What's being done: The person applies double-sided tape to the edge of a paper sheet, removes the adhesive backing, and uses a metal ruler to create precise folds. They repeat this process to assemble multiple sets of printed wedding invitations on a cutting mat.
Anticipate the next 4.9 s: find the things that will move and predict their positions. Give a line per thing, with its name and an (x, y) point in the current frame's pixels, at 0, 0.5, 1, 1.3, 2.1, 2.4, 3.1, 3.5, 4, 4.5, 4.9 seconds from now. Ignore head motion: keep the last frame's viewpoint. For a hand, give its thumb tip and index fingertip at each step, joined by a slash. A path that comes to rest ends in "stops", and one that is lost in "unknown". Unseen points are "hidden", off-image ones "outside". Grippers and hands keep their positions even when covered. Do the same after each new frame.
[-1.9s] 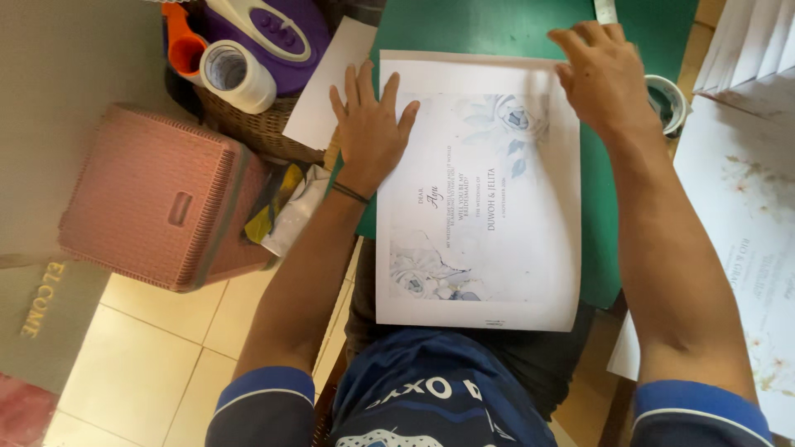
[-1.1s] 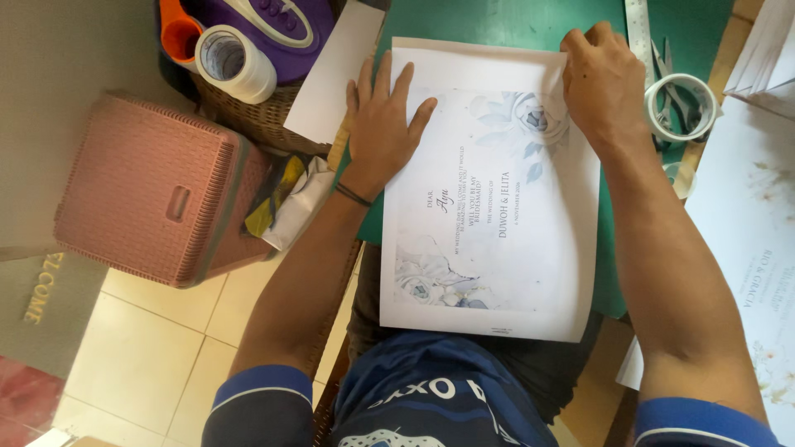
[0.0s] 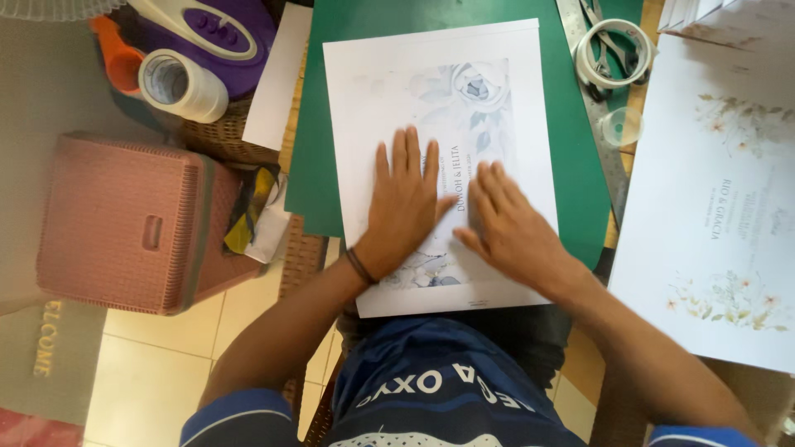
blue floral invitation sheet: (441, 169) (440, 157) (412, 100) (423, 98) (425, 106) (431, 113) (430, 116) (431, 110) (430, 115) (424, 108) (409, 120)
metal ruler: (593, 99) (594, 91) (525, 138) (463, 113) (451, 127) (449, 126) (454, 132) (455, 127) (453, 133) (462, 131) (457, 137)
left hand: (454, 199)/(429, 139) (453, 292)/(493, 238) (425, 256)/(435, 154) (452, 39)/outside unknown
right hand: (462, 226)/(483, 179) (576, 218)/(610, 173) (540, 292)/(542, 232) (462, 280)/(471, 231) (449, 271)/(462, 231) (449, 269)/(473, 214) (454, 260)/(475, 213) (482, 254)/(503, 208) (579, 137)/(490, 141) (525, 70)/(493, 35) (475, 287)/(510, 220)

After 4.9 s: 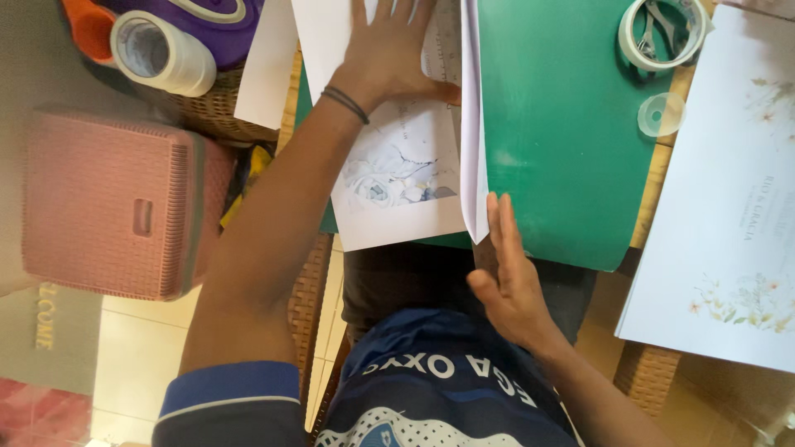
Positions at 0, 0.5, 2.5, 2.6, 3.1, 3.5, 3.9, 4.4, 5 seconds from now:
blue floral invitation sheet: (400, 87) (438, 76) (389, 92) (391, 94) (376, 99) (369, 87) (624, 205) (394, 131) (393, 90)
metal ruler: (455, 106) (523, 157) (454, 126) (456, 129) (478, 139) (517, 121) (631, 262) (513, 103) (476, 110)
clear round plastic cap: (661, 114) (661, 114) hidden (468, 53) (596, 139) stops
left hand: (458, 99)/outside (421, 34)/outside (467, 174)/(445, 56) (465, 175)/(442, 50) (485, 180)/(461, 61) (452, 239)/(449, 194) (658, 116)/(618, 82) (366, 17)/outside outside
right hand: (471, 274)/(511, 201) (588, 305)/(537, 233) unknown

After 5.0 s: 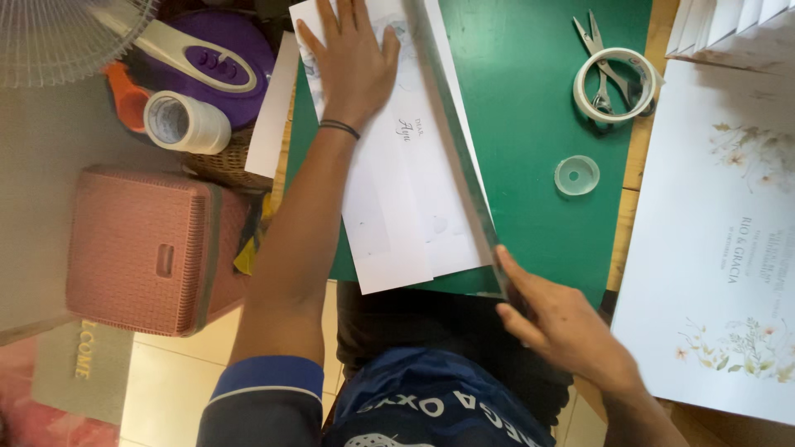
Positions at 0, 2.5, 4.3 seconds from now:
blue floral invitation sheet: (391, 137) (398, 161) (413, 148)
metal ruler: (462, 155) (452, 170) (461, 157)
left hand: (393, 32)/outside (441, 122)/(407, 85) (456, 152)/(438, 46)
right hand: (501, 310)/(505, 243) (465, 277)/(481, 245) (472, 338)/(474, 294)

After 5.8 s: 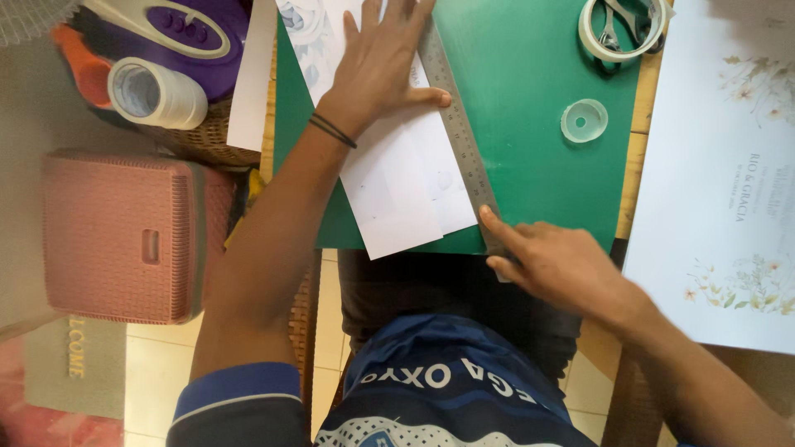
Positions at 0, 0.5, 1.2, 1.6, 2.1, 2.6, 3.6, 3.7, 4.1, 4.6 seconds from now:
blue floral invitation sheet: (379, 112) (384, 107) (360, 108) (351, 122) (333, 177) (454, 279) outside outside hidden hidden
metal ruler: (455, 118) (451, 141) (459, 136) (467, 126) (487, 111) stops
clear round plastic cap: (584, 120) (502, 198) (532, 233) (548, 250) (595, 139) stops
yellow floral invitation sheet: (723, 174) (723, 174) (723, 174) (723, 174) (723, 174) (723, 174) (723, 174) (785, 167) (781, 171) (782, 180)
left hand: (445, 107)/(425, 4) (449, 147)/(432, 36) (456, 143)/(411, 26) (461, 137)/(433, 18) (426, 249)/(403, 158) (448, 286)/(457, 235) (448, 251)/(450, 211) (447, 250)/(450, 211) (447, 244)/(448, 206) (446, 238)/(450, 202)
right hand: (496, 264)/(485, 208) (517, 212)/(494, 193) unknown

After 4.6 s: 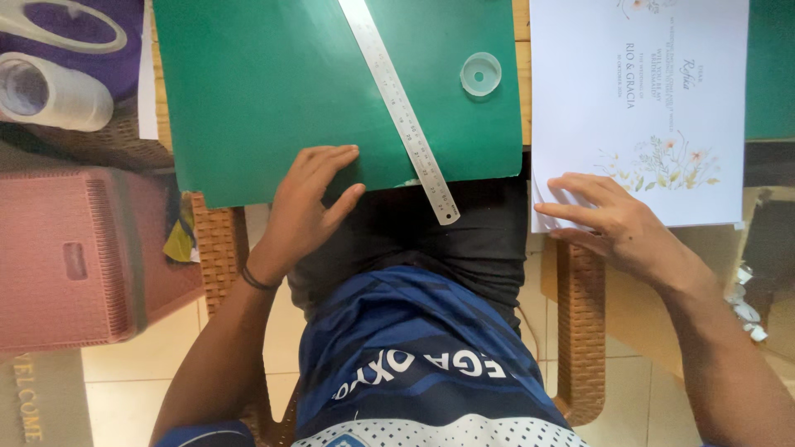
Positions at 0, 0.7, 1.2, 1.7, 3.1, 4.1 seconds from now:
yellow floral invitation sheet: (638, 82) (635, 81) (633, 78) (632, 77) (705, 161) (226, 189)
left hand: (360, 188)/(354, 151) (360, 188)/(352, 151) (359, 187)/(352, 150) (357, 187)/(351, 150) (389, 198)/(390, 143) (62, 236)/(71, 225)
right hand: (557, 238)/(538, 211) (551, 238)/(535, 212) (546, 235)/(540, 207) (541, 231)/(538, 204) (636, 206)/(628, 179) (453, 18)/outside

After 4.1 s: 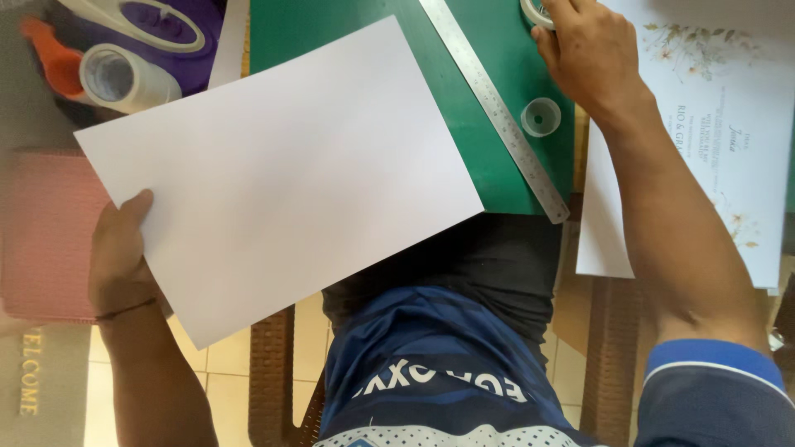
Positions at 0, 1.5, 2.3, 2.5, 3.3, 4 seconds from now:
thin white double-sided tape roll: (544, 10) (457, 215) (462, 242) (470, 249) (471, 257) (472, 260)
yellow floral invitation sheet: (283, 176) (336, 117) (315, 125) (305, 144) (309, 147) (312, 147)
left hand: (141, 203)/(144, 192) (435, 171)/(447, 164) outside outside/(357, 11) outside/(365, 6) (373, 6)/(370, 4)
right hand: (537, 41)/(547, 19) (465, 255)/(463, 244) (464, 262)/(473, 224) (471, 250)/(474, 230) stops

